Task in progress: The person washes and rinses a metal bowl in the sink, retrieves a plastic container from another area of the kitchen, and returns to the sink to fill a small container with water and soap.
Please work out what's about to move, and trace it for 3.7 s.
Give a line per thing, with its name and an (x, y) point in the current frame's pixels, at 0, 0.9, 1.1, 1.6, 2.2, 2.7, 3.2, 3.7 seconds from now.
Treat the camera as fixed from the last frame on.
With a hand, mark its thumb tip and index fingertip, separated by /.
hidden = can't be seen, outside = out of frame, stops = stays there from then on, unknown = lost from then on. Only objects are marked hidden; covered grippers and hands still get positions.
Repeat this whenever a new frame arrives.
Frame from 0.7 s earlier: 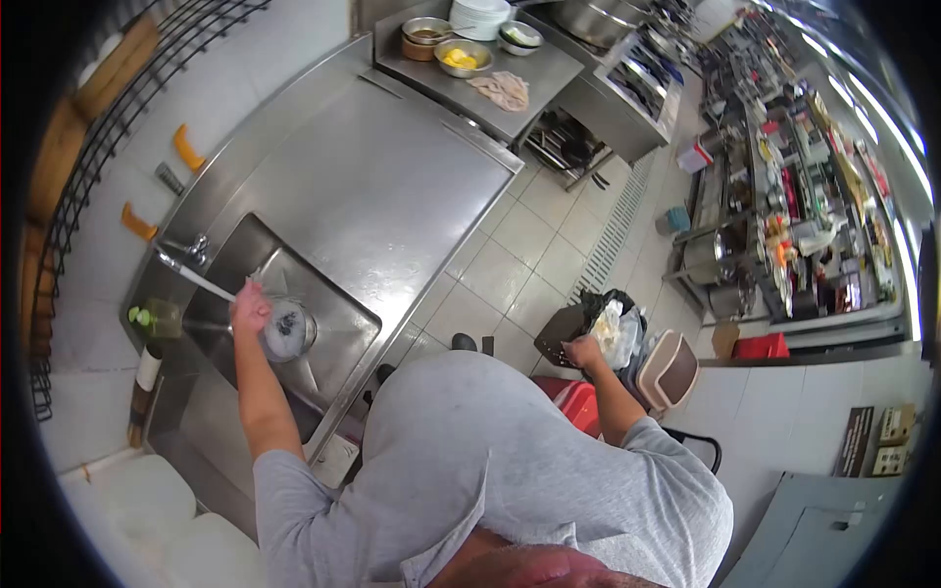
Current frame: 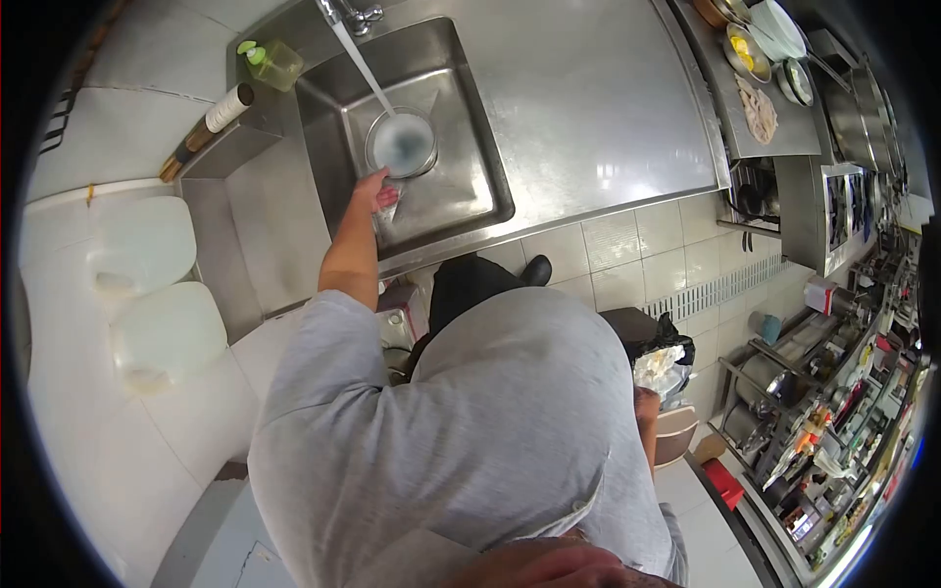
small round metal container: (401, 146) (400, 145) (393, 140) (377, 130) (369, 126) (363, 125) (366, 108) (486, 27)
left hand: (387, 166)/(385, 176) (388, 178)/(388, 181) (381, 173)/(381, 175) (360, 164)/(357, 166) (352, 162)/(348, 164) (345, 158)/(345, 159) (341, 140)/(344, 141) (448, 46)/(449, 51)
right hand: (633, 383)/(631, 391) (627, 349)/(627, 355) (628, 343)/(627, 349) (635, 350)/(633, 358) (614, 365)/(615, 376) (615, 357)/(616, 371) (622, 343)/(618, 354) (711, 204)/(710, 206)

